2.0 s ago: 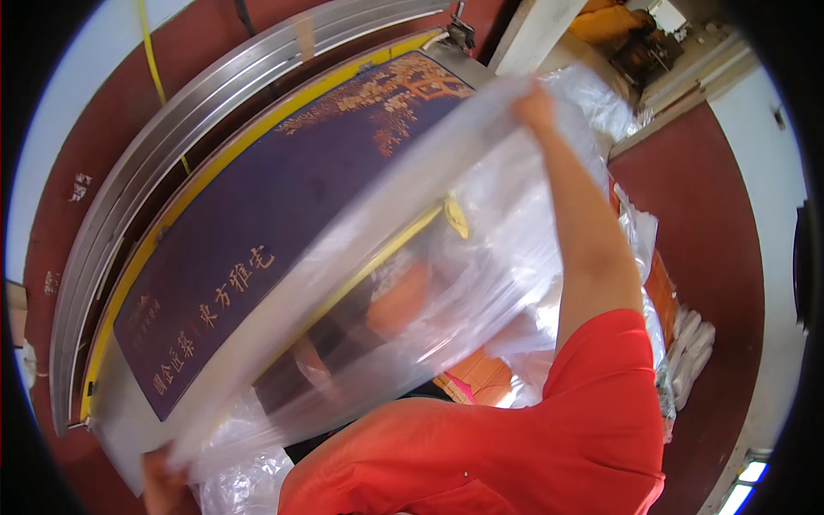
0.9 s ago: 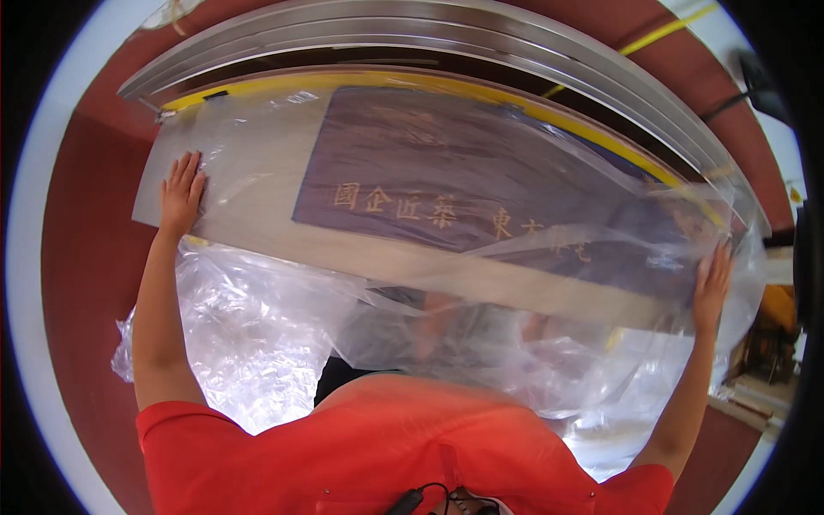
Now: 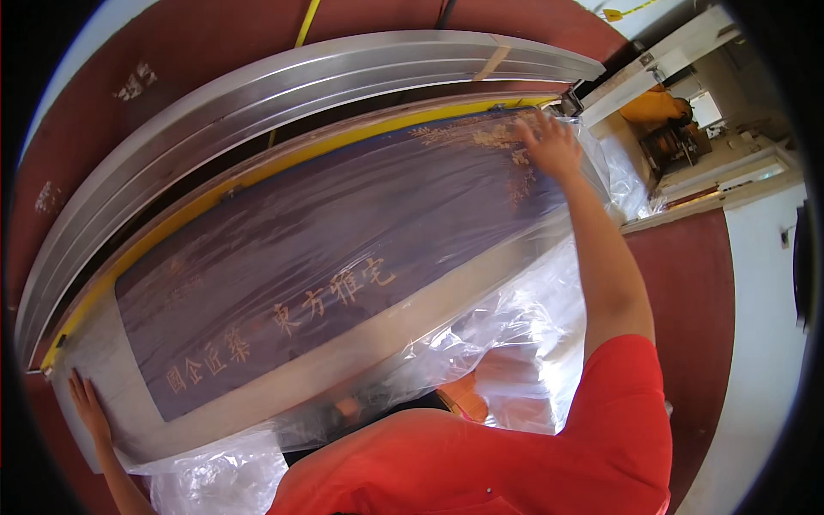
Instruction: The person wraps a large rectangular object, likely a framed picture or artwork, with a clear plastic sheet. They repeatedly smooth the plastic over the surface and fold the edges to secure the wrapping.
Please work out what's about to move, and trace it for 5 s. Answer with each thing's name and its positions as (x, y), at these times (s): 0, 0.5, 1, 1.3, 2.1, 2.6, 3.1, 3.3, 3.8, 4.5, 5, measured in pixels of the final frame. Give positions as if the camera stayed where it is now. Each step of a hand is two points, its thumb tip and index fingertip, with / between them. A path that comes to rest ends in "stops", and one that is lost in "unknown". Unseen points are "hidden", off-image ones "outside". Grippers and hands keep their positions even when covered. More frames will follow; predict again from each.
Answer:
clear plastic sheet: (354, 290) (411, 291) (381, 295) (363, 284) (326, 399) hidden hidden hidden hidden hidden hidden
clear plastic sheet: hidden hidden (585, 391) (579, 399) (583, 438) (175, 488) (188, 450) (196, 448) (201, 437) stops
left hand: (88, 387)/(75, 371) (196, 398)/(166, 345) (176, 385)/(159, 343) (158, 370)/(140, 331) (429, 495)/(427, 478) unknown
right hand: (519, 134)/(541, 119) (600, 256)/(609, 243) (557, 408)/(568, 392) (553, 414)/(551, 415) (720, 289)/(700, 288) (227, 246)/(264, 241) (287, 229)/(309, 232) (288, 229)/(312, 229) (338, 216)/(360, 216) (346, 217)/(366, 217) (361, 261)/(371, 260)

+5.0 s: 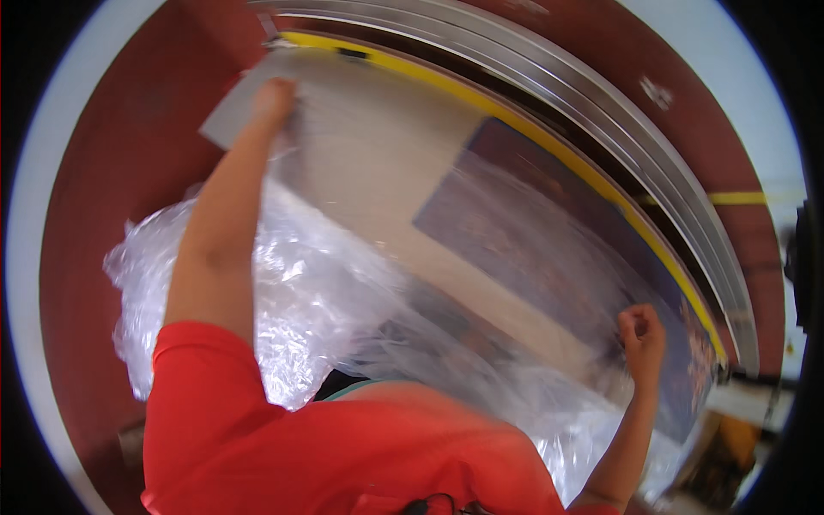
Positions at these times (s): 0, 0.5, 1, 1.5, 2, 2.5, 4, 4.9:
clear plastic sheet: (438, 264) (633, 357) (560, 337) (560, 343) (554, 295) (545, 286) (602, 373) (553, 335)
left hand: (292, 81)/(283, 87) (244, 90)/(236, 94) (242, 94)/(234, 93) (191, 105)/(196, 102) (302, 37)/(291, 44) (304, 34)/(304, 46) (508, 172)/(493, 169) (269, 76)/(262, 77)

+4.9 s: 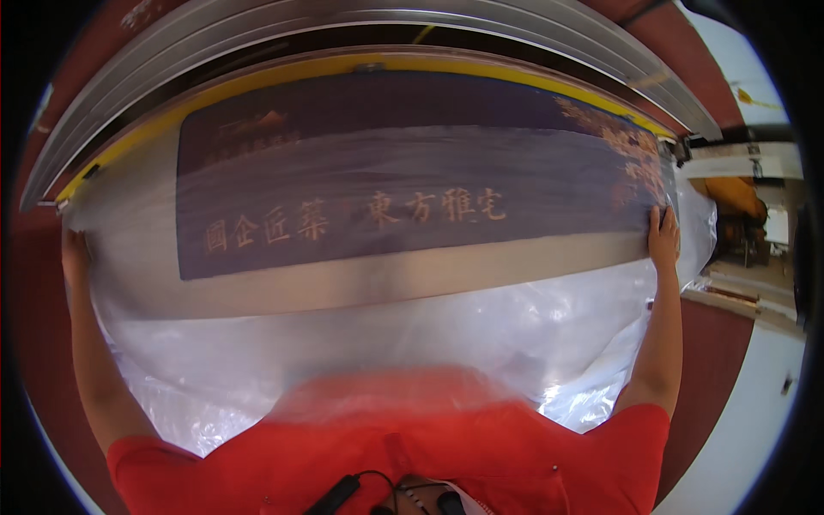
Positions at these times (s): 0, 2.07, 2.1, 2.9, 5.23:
clear plastic sheet: (380, 270) (398, 268) (399, 265) (415, 272) (462, 250)
left hand: (78, 232)/(76, 236) (75, 238)/(73, 241) (75, 238)/(73, 240) (47, 300)/(54, 291) (460, 108)/(446, 113)
right hand: (650, 211)/(661, 200) (634, 195)/(648, 173) (634, 193)/(649, 172) (606, 159)/(616, 160) (533, 123)/(536, 123)

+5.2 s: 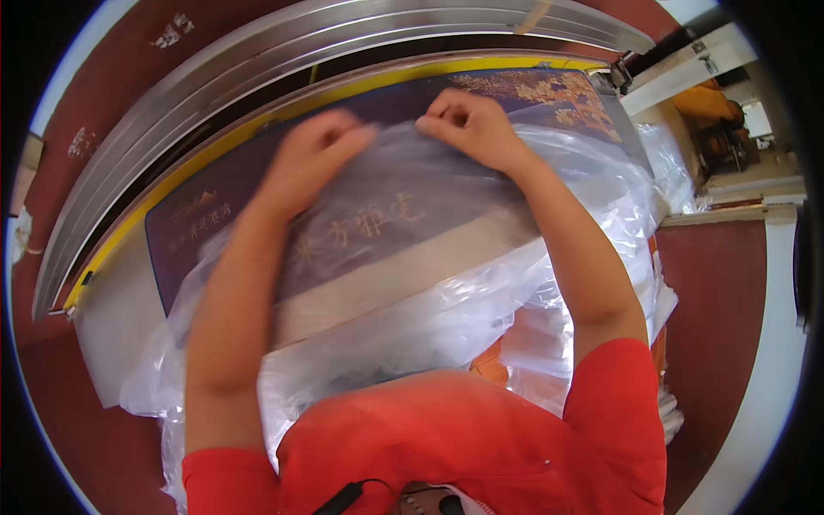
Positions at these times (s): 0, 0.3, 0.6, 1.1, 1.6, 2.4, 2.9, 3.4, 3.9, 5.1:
clear plastic sheet: (399, 264) (381, 292) (380, 296) (335, 298) (253, 361) (237, 371) (219, 386) (343, 311) (367, 279) (336, 284)
left hand: (351, 136)/(345, 144) (109, 353)/(113, 359) (84, 365)/(80, 366) (94, 317)/(93, 322) (96, 307)/(95, 311) (93, 310)/(93, 314) (93, 310)/(94, 311) (94, 316)/(92, 321) (91, 333)/(89, 337) (76, 347)/(78, 349)
right hand: (430, 119)/(437, 117) (379, 217)/(388, 196) (690, 136)/(685, 126) (611, 143)/(623, 126) (307, 187)/(295, 163) (192, 432)/(197, 417) (245, 489)/(238, 468) (626, 260)/(620, 269) (425, 207)/(433, 156) (550, 108)/(548, 116)

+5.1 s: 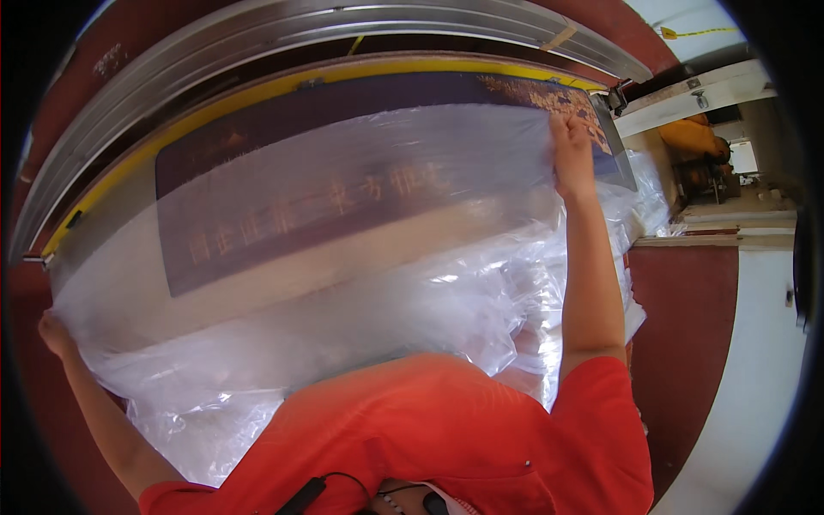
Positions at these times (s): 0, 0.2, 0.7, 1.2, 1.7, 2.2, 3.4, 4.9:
clear plastic sheet: (348, 251) (335, 221) (329, 205) (332, 208) (342, 265) (426, 266) (433, 215) (220, 309)
left hand: (46, 309)/(47, 313) (49, 254)/(50, 262) (48, 237)/(55, 235) (50, 235)/(57, 232) (34, 308)/(34, 298) (438, 108)/(424, 112) (55, 268)/(51, 270) (73, 240)/(81, 243)
right hand: (559, 117)/(555, 124) (552, 81)/(551, 92) (547, 68)/(544, 79) (561, 66)/(547, 74) (379, 228)/(376, 164) (425, 263)/(438, 203) (706, 144)/(707, 130) (93, 355)/(101, 360)

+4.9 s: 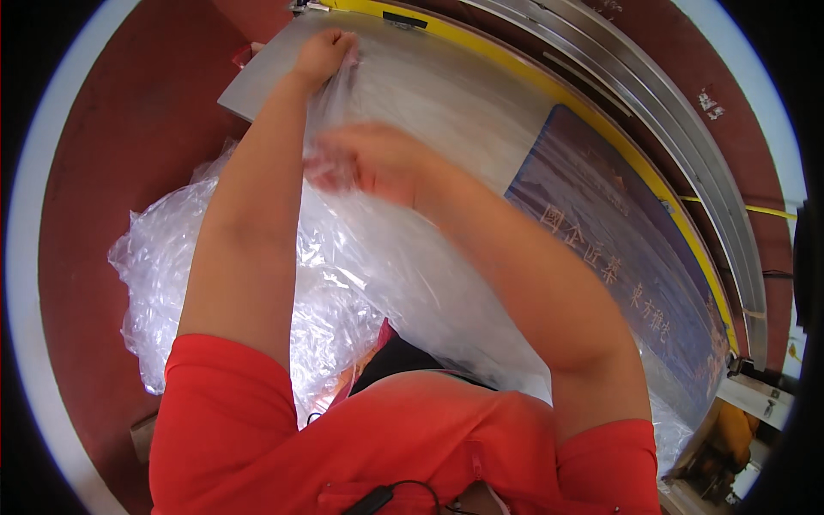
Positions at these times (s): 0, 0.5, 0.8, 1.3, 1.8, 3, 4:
clear plastic sheet: (457, 245) (600, 308) (641, 321) (561, 306) (576, 305) (563, 264) (611, 336)
left hand: (354, 35)/(353, 47) (313, 37)/(300, 40) (299, 41)/(287, 45) (271, 46)/(265, 49) (198, 58)/(215, 56) (348, 7)/(354, 19) (640, 271)/(633, 267)
right hand: (319, 134)/(315, 148) (743, 436)/(745, 428) unknown

